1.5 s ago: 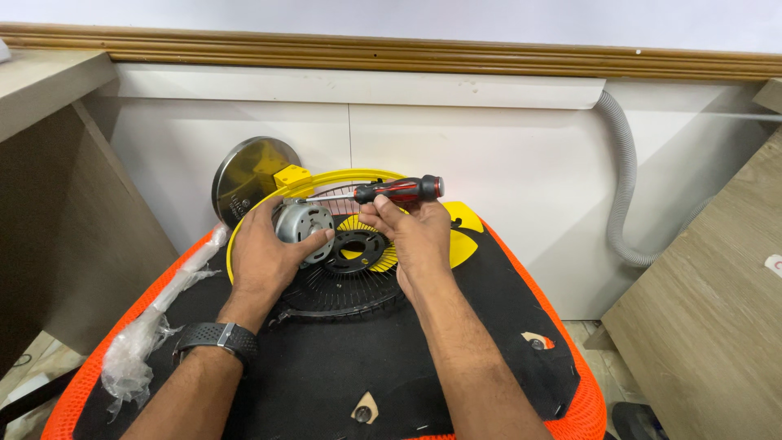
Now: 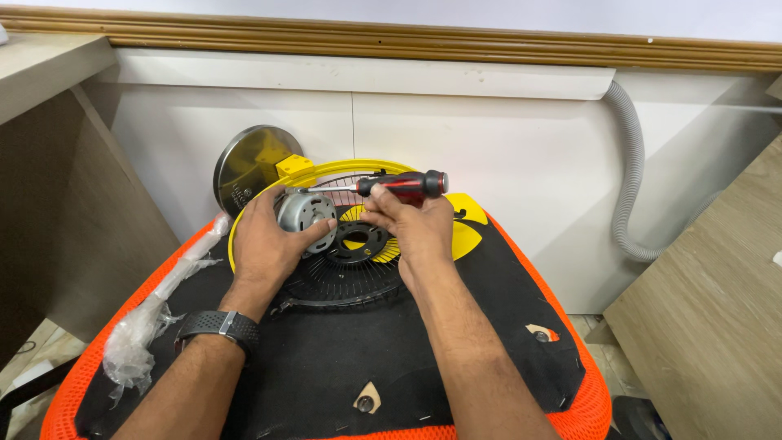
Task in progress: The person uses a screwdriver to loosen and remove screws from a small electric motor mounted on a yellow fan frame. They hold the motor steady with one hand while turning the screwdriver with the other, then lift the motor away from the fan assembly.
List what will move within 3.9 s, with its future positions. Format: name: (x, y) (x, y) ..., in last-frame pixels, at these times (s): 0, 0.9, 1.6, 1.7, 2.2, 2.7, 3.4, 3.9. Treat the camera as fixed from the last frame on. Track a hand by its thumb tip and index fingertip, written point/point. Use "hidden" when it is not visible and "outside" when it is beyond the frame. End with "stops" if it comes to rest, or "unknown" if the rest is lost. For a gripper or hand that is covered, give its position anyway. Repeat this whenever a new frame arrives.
red and black screwdriver: (380, 186) (379, 188) (392, 186) (405, 189) (404, 192) stops
left hand: (331, 225)/(278, 188) (332, 225)/(279, 189) (297, 194)/(280, 187) (300, 197)/(278, 188) (320, 216)/(276, 187) (320, 256)/(295, 176) (303, 253)/(310, 193) (319, 248)/(294, 184)
right hand: (377, 186)/(382, 184) (372, 183)/(381, 185) (402, 170)/(403, 178) (422, 168)/(423, 182) (412, 187)/(425, 185) (416, 187)/(429, 183) (414, 187)/(425, 186) (415, 189)/(423, 187)

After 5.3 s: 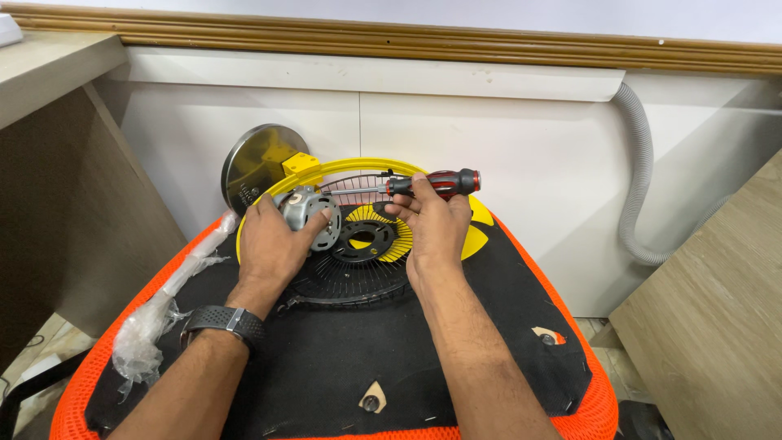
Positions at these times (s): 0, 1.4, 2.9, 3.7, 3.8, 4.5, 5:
red and black screwdriver: (403, 186) (385, 186) (500, 192) (460, 174) (457, 169) (410, 149) (423, 85)
silver electric motor: (309, 219) (310, 220) (349, 180) (383, 197) (383, 197) (366, 214) (361, 208)
left hand: (329, 214)/(272, 198) (325, 216)/(291, 187) (320, 174)/(364, 174) (372, 210)/(408, 212) (368, 214)/(403, 222) (399, 227)/(359, 187) (392, 219)/(340, 169)
right hand: (419, 176)/(423, 181) (388, 184)/(405, 172) (458, 185)/(480, 208) (431, 152)/(436, 163) (430, 147)/(437, 158) (385, 147)/(394, 151) (428, 57)/(452, 29)

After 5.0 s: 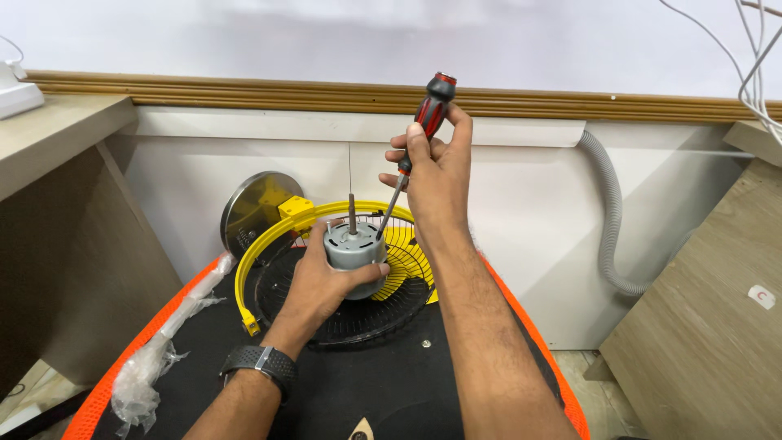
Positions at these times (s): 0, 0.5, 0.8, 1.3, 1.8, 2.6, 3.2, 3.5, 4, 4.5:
red and black screwdriver: (411, 153) (404, 153) (438, 204) (440, 226) (436, 239) (434, 241) (429, 232) stops
silver electric motor: (356, 258) (355, 258) (350, 262) (338, 262) (328, 262) stops
left hand: (384, 268)/(336, 222) (383, 263)/(341, 227) (375, 261)/(332, 229) (360, 255)/(317, 235) (348, 249)/(303, 239) (355, 261)/(311, 239) (364, 260)/(305, 239) stops
right hand: (414, 131)/(434, 108) (405, 132)/(429, 119) (447, 184)/(442, 183) (446, 210)/(453, 213) (436, 225)/(456, 231) (423, 229)/(441, 229) (431, 225)/(435, 217) (416, 223)/(430, 224) (427, 223)/(424, 223) (427, 227)/(431, 220)

